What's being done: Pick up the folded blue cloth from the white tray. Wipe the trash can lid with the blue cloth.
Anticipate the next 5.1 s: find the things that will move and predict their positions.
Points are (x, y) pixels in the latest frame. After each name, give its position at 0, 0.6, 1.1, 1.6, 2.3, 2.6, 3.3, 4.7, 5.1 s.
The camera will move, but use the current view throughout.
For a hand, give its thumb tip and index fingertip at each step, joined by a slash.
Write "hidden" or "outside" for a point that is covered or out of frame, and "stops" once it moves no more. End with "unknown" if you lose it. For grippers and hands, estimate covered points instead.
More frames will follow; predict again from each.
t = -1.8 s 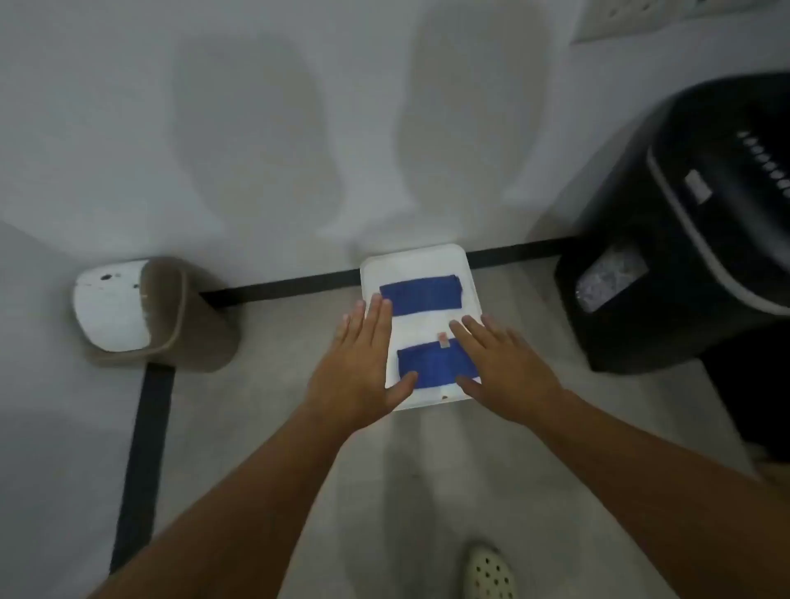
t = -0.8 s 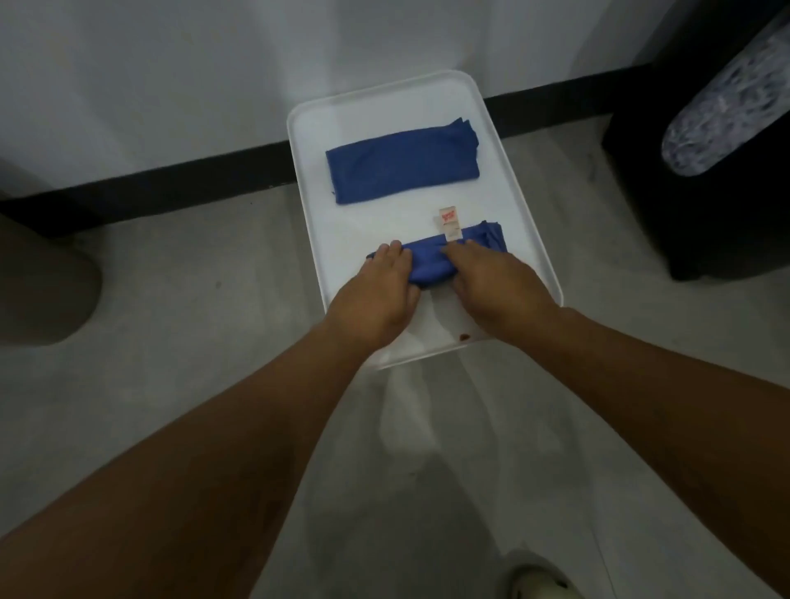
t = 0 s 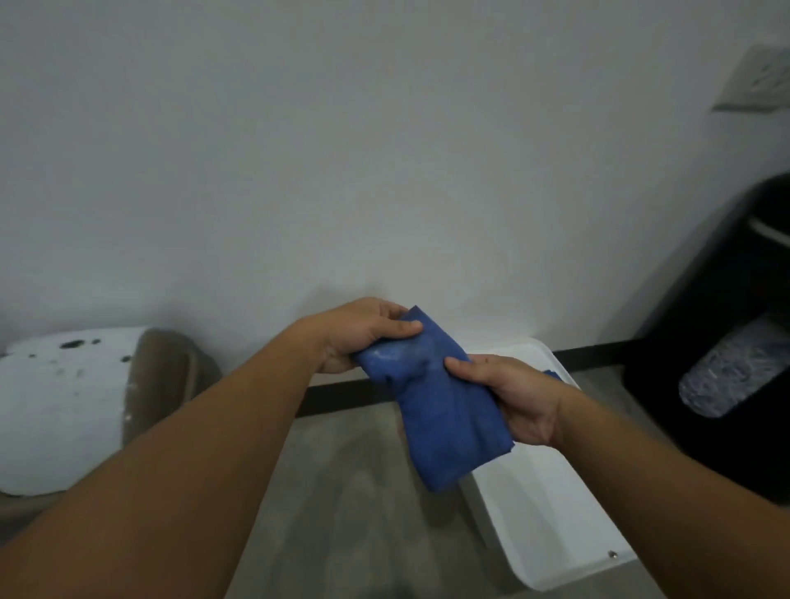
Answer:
blue cloth with a tag: (439, 401) (256, 355) (235, 337) (122, 319) (114, 505) (109, 350) (101, 493) (128, 398) (33, 432)
brown trash can with white lid: (99, 414) (99, 414) (99, 414) (203, 451) (220, 442) (222, 448) (226, 446) (219, 455) (222, 444)
left hand: (422, 326)/(430, 332) (191, 282)/(212, 310) (59, 323)/(78, 315) (78, 358)/(100, 349) (89, 373)/(106, 357) (81, 385)/(109, 370) (89, 382)/(107, 374) (72, 382)/(81, 396) outside/(55, 400)
right hand: (445, 362)/(419, 374) (255, 319)/(241, 325) (231, 309)/(223, 315) (149, 329)/(133, 309) (151, 506)/(108, 486) (145, 339)/(130, 310) (130, 467)/(106, 474) (169, 352)/(141, 360) outside

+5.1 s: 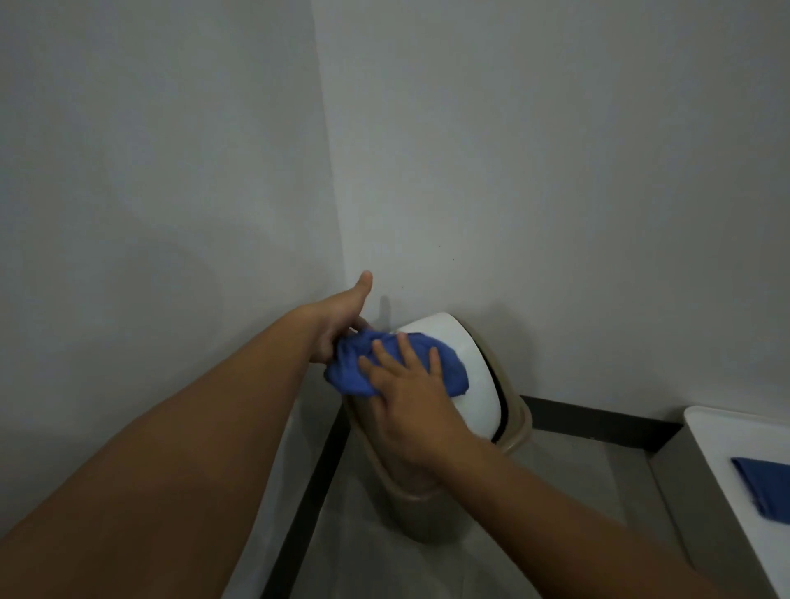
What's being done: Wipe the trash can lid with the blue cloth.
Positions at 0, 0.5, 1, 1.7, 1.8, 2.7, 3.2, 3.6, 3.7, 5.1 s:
blue cloth with a tag: (397, 364) (444, 497) (518, 313) (585, 358) (583, 351) (576, 415) (633, 426) (626, 503) (636, 486) (630, 468)
brown trash can with white lid: (438, 420) (452, 413) (465, 420) (457, 416) (457, 415) (480, 464) (486, 470) (492, 463) (492, 454) (487, 458)
left hand: (372, 273)/(377, 342) (422, 357)/(395, 349) (433, 338)/(420, 329) (429, 322)/(435, 316) (430, 322)/(439, 317) (459, 359)/(452, 362) (460, 357)/(451, 359) (455, 351)/(437, 361) (443, 349)/(422, 363) (476, 395)/(439, 370)
right hand: (364, 387)/(358, 340) (448, 525)/(412, 499) (533, 329)/(523, 303) (614, 319)/(591, 321) (601, 324)/(581, 319) (586, 423)/(566, 411) (639, 418)/(619, 414) (635, 489)/(614, 480) (645, 481)/(626, 473) (610, 471)/(599, 454)

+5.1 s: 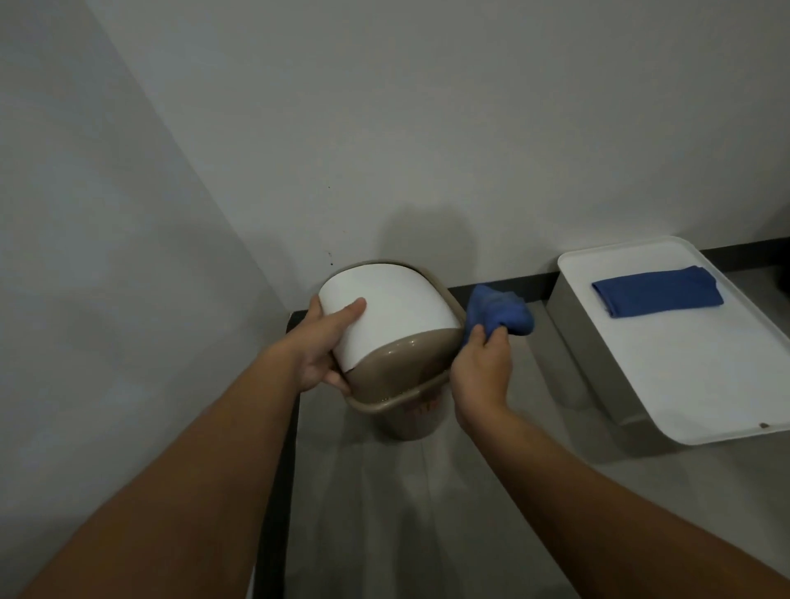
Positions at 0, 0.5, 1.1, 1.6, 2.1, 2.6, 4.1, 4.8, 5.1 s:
blue cloth with a tag: (494, 315) (482, 350) (480, 292) (468, 277) (473, 302) (449, 358) (500, 283) (473, 322) (459, 285)
brown trash can with white lid: (393, 346) (404, 337) (397, 348) (398, 343) (391, 346) (394, 322) (406, 326) (386, 333) (384, 336)
left hand: (367, 301)/(341, 291) (385, 300)/(335, 309) (309, 302)/(332, 317) (338, 301)/(340, 320) (347, 318)/(346, 339) (391, 316)/(393, 341) (354, 364)/(369, 366) (436, 363)/(448, 374) (304, 360)/(316, 354)
right hand: (480, 323)/(474, 313) (470, 351)/(469, 344) (475, 294)/(472, 287) (464, 283)/(456, 283) (472, 301)/(465, 301) (435, 369)/(426, 373) (485, 297)/(477, 294) (477, 310)/(473, 309) (449, 295)/(442, 293)

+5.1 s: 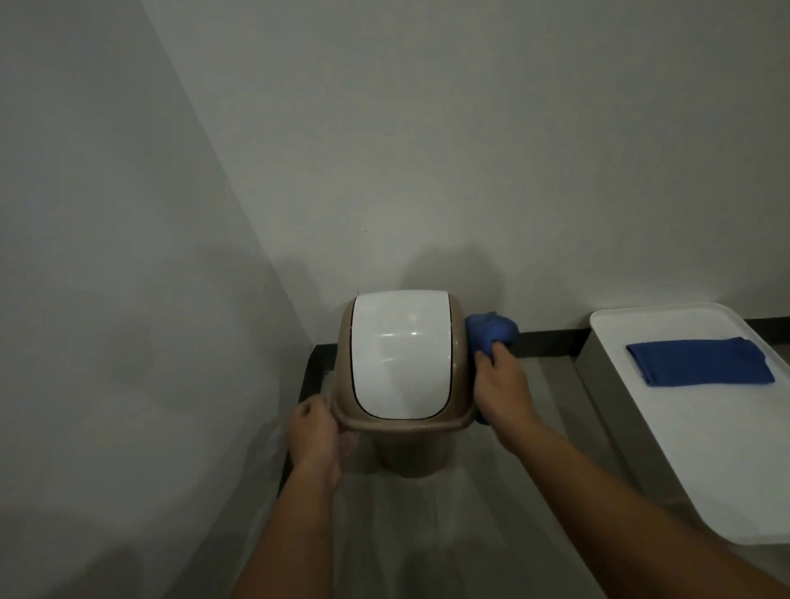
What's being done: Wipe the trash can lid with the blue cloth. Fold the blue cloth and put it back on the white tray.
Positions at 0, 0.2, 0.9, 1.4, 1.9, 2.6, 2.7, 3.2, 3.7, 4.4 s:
blue cloth with a tag: (489, 340) (478, 337) (407, 306) (394, 310) (473, 332) (778, 437) (786, 426) (779, 458) (789, 463) outside
brown trash can with white lid: (404, 377) (399, 375) (355, 354) (341, 353) (324, 370) stops
left hand: (325, 402)/(337, 396) (329, 391)/(333, 382) (286, 366)/(276, 321) (277, 372)/(262, 330) (434, 285)/(441, 240) (729, 411)/(696, 414) (734, 404)/(710, 407) (731, 487)/(734, 457) (723, 443)/(718, 429) outside/(788, 187)
right hand: (479, 349)/(470, 346) (464, 358)/(456, 364) (397, 329)/(393, 335) (383, 331)/(379, 337) (471, 303)/(455, 309) outside/(778, 447) outside outside/(785, 446) outside outside

